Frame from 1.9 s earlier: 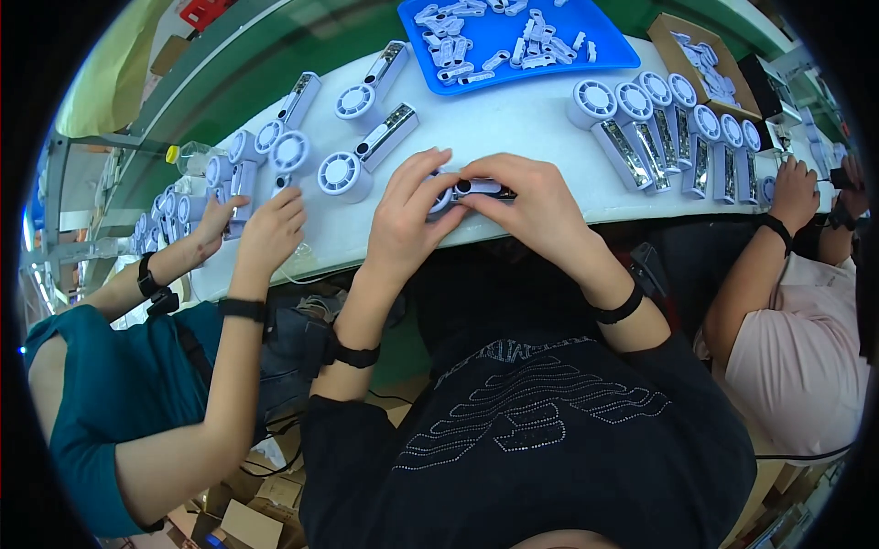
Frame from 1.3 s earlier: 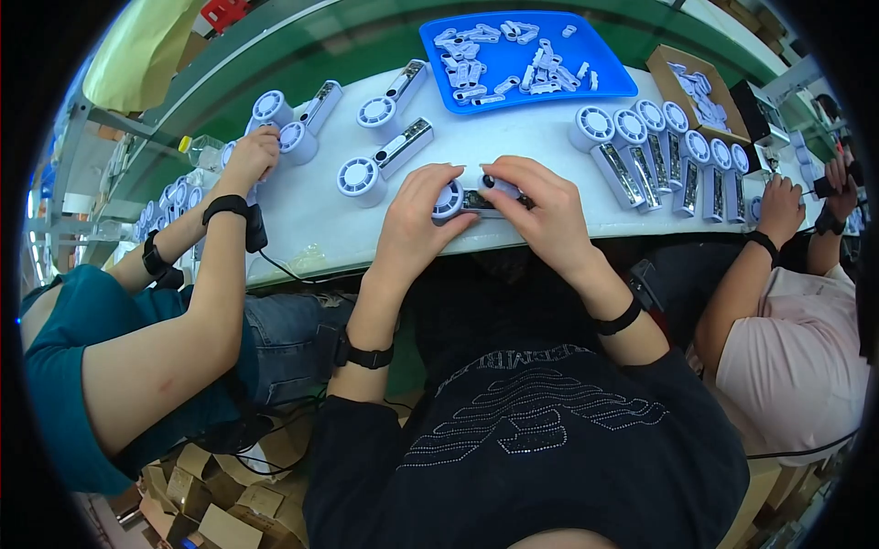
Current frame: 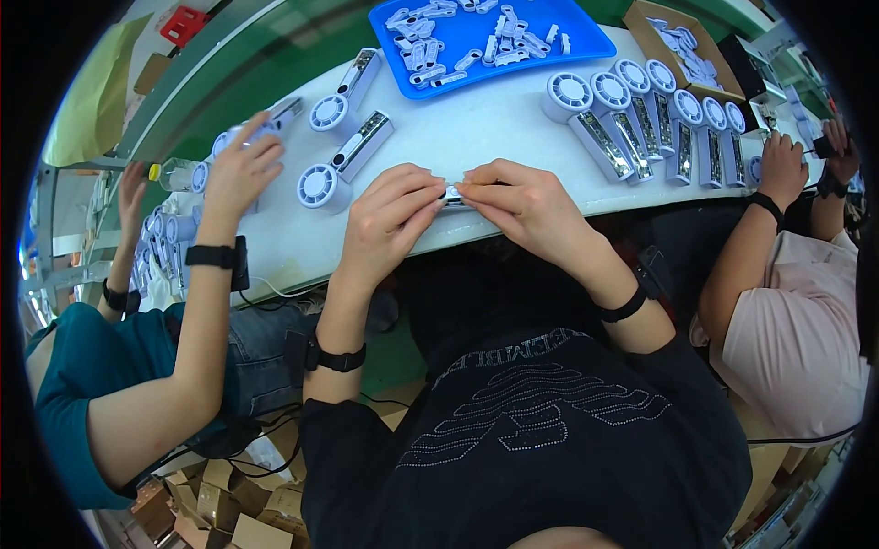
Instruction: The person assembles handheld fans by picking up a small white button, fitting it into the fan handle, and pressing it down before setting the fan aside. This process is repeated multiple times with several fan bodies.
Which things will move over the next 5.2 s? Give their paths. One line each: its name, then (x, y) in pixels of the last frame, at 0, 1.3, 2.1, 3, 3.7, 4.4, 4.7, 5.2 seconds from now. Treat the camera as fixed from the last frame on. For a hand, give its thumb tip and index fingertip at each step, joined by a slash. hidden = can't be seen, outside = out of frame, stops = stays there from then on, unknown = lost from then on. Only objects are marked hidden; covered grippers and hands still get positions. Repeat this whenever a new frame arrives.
lavender handheld fan: (439, 198) (439, 205) (460, 243) (451, 241) (315, 203) stops
lavender handheld fan: (585, 124) (585, 124) (585, 124) (585, 124) (585, 124) (563, 134) (437, 186) (434, 195)
small white button cover: (452, 192) (453, 196) (488, 277) (484, 273) (321, 218) (314, 213) stops
small white button cover: hidden hidden hidden hidden (428, 69) (623, 151) (476, 168) (456, 187)
left hand: (438, 202)/(439, 186) (439, 212)/(440, 182) (484, 242)/(474, 200) (486, 266)/(492, 210) (331, 190)/(310, 194) (532, 148)/(525, 89) (429, 207)/(400, 156) (441, 196)/(447, 177)
right hand: (473, 203)/(462, 192) (482, 213)/(466, 183) (487, 293)/(501, 233) (471, 299)/(476, 273) (430, 77)/(431, 60) (615, 160)/(619, 131) (491, 183)/(484, 160) (472, 199)/(467, 183)

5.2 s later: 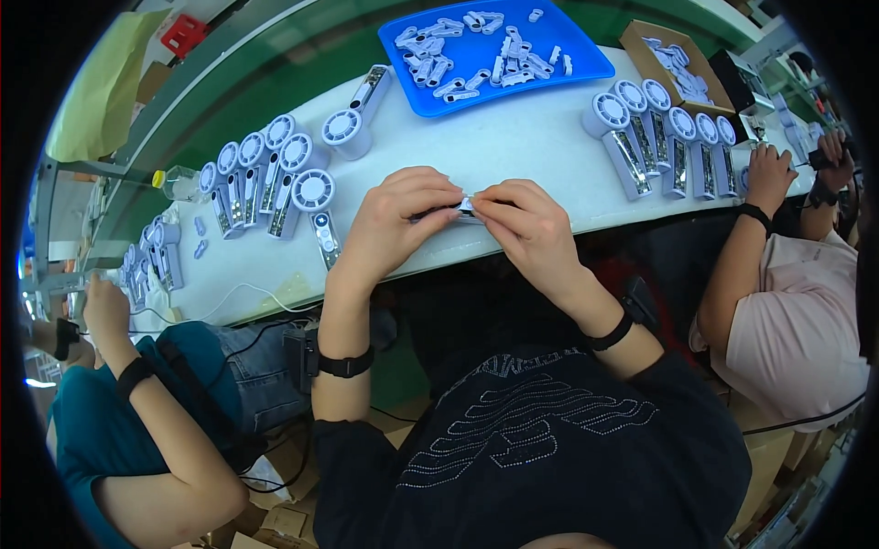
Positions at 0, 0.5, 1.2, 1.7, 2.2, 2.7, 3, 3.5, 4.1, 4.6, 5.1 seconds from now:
lavender handheld fan: (446, 213) (447, 216) (454, 212) (447, 201) (444, 242) (426, 248) (420, 266) (440, 243) (382, 158) (399, 164) (399, 164)
lavender handheld fan: (619, 141) (619, 141) (619, 141) (619, 141) (619, 141) (619, 141) (619, 141) (619, 141) (619, 141) (615, 135) (484, 195)
small white button cover: (466, 205) (467, 205) (470, 207) (471, 198) (476, 252) (456, 280) (459, 295) (464, 280) (426, 223) (397, 180) (397, 180)
small white button cover: hidden hidden hidden hidden hidden hidden hidden hidden (433, 89) (649, 124) (524, 190)
left hand: (451, 214)/(457, 195) (451, 211)/(454, 197) (450, 215)/(453, 198) (453, 228)/(461, 194) (401, 261)/(400, 214) (456, 268)/(457, 213) (454, 288)/(452, 217) (460, 264)/(446, 210) (396, 172)/(358, 143) (582, 125)/(594, 85) (461, 227)/(435, 172)
right hand: (481, 216)/(477, 201) (485, 219)/(479, 203) (486, 222)/(482, 200) (488, 229)/(480, 199) (493, 266)/(506, 233) (456, 317)/(447, 267) (450, 323)/(444, 279) (450, 302)/(454, 266) (440, 92)/(438, 77) (641, 130)/(645, 123) (526, 206)/(519, 187)

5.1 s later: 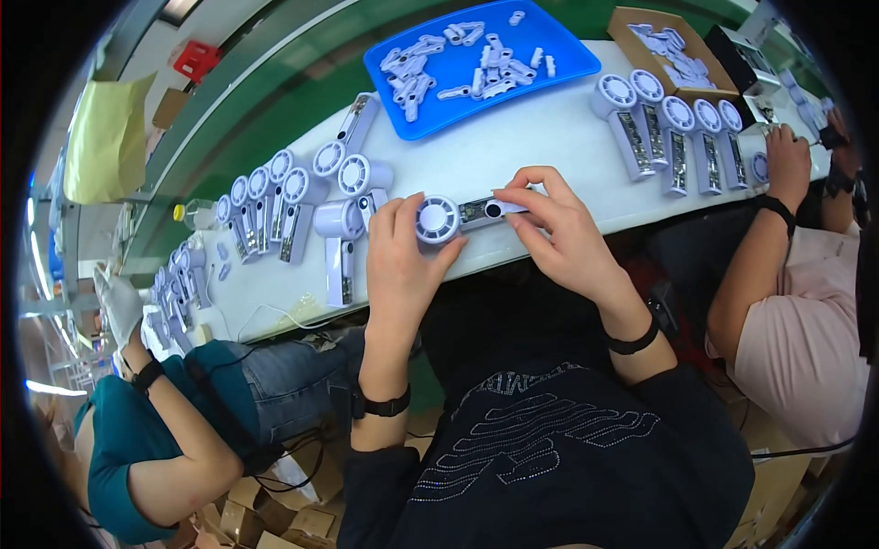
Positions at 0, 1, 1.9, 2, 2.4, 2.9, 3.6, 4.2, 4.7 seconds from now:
small white button cover: (505, 207) (479, 215) (479, 211) (478, 211) (479, 214) (479, 212) (478, 207) (480, 211) (481, 197)
left hand: (452, 246)/(421, 196) (466, 230)/(466, 213) (470, 228)/(469, 211) (470, 228)/(471, 210) (473, 234)/(474, 211) (473, 228)/(467, 205) (473, 224)/(465, 200) (473, 225)/(465, 203) (482, 227)/(446, 167)
right hand: (509, 223)/(499, 204) (495, 223)/(486, 209) (500, 218)/(488, 206) (499, 219)/(487, 207) (500, 221)/(487, 207) (502, 216)/(489, 202) (498, 215)/(485, 202) (491, 220)/(481, 195) (488, 214)/(475, 194)

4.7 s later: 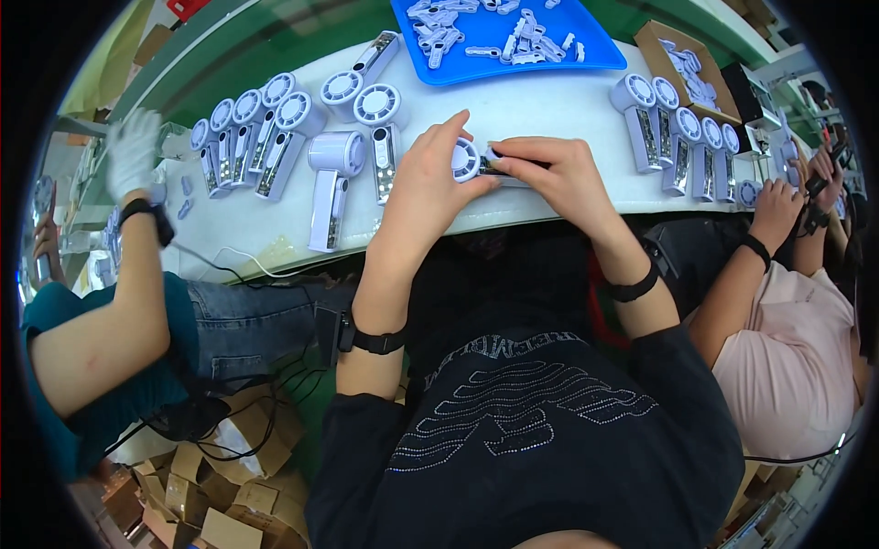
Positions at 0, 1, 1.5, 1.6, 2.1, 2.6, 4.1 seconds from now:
lavender handheld fan: (486, 165) (486, 174) stops
small white button cover: (497, 155) (502, 165) (498, 174) (498, 174) (499, 173) stops
left hand: (492, 185)/(466, 118) (491, 178)/(489, 159) (483, 188)/(485, 169) (484, 188)/(486, 169) (481, 182)/(484, 168) (479, 182)/(481, 167) (478, 191)/(471, 143)
right hand: (502, 173)/(490, 151) (517, 175)/(511, 159) (518, 186)/(511, 171) (518, 189)/(510, 173) (518, 185)/(511, 167) (516, 186)/(510, 167) (495, 183)/(491, 154)

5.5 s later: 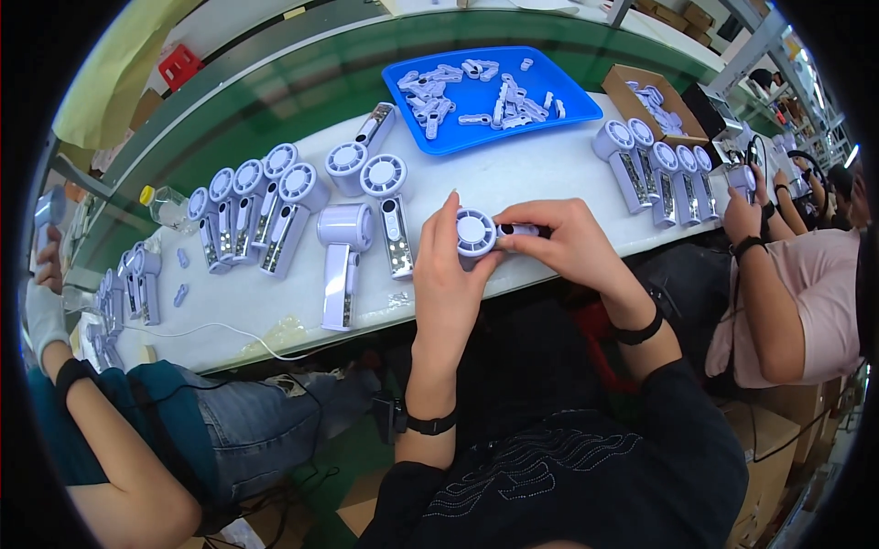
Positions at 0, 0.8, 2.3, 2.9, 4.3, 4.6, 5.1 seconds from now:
small white button cover: (519, 229) (501, 229) (501, 235) stops
left hand: (497, 252)/(454, 194) (467, 256)/(420, 210) (485, 249)/(484, 229) (480, 255)/(492, 226) (486, 260)/(494, 231) (485, 257)/(489, 226) (485, 249)/(491, 231)
right hand: (506, 240)/(499, 222) (506, 253)/(512, 215) (507, 254)/(509, 223) (517, 253)/(512, 238) (525, 245)/(524, 229) stops

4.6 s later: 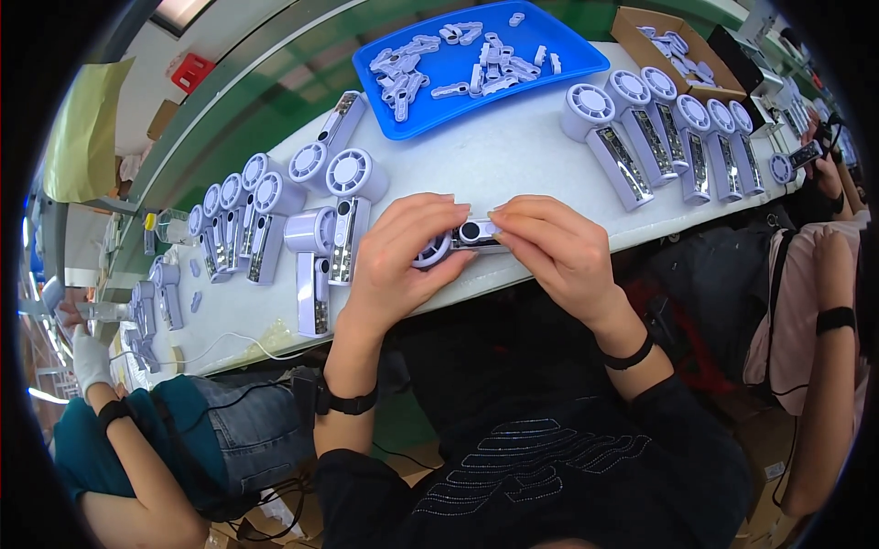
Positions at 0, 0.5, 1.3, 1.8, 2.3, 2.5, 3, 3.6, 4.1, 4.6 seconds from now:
lavender handheld fan: (459, 240) (458, 242) (457, 244) (458, 244) (464, 245) (464, 246) (464, 246) (465, 236) (468, 230) (472, 224)
left hand: (464, 251)/(461, 217) (461, 243)/(463, 222) (456, 247)/(462, 225) (457, 251)/(461, 225) (462, 249)/(467, 228) (463, 249)/(468, 227) (465, 264)/(472, 236) (470, 255)/(419, 179) (482, 250)/(414, 171) (484, 245)/(422, 171)
right hand: (503, 237)/(498, 218) (497, 236)/(492, 217) (502, 245)/(489, 230) (507, 245)/(495, 229) (502, 257)/(496, 226) (505, 257)/(496, 226) (508, 262)/(494, 228) (500, 248)/(489, 212) (484, 235)/(475, 206) (485, 234)/(475, 212)

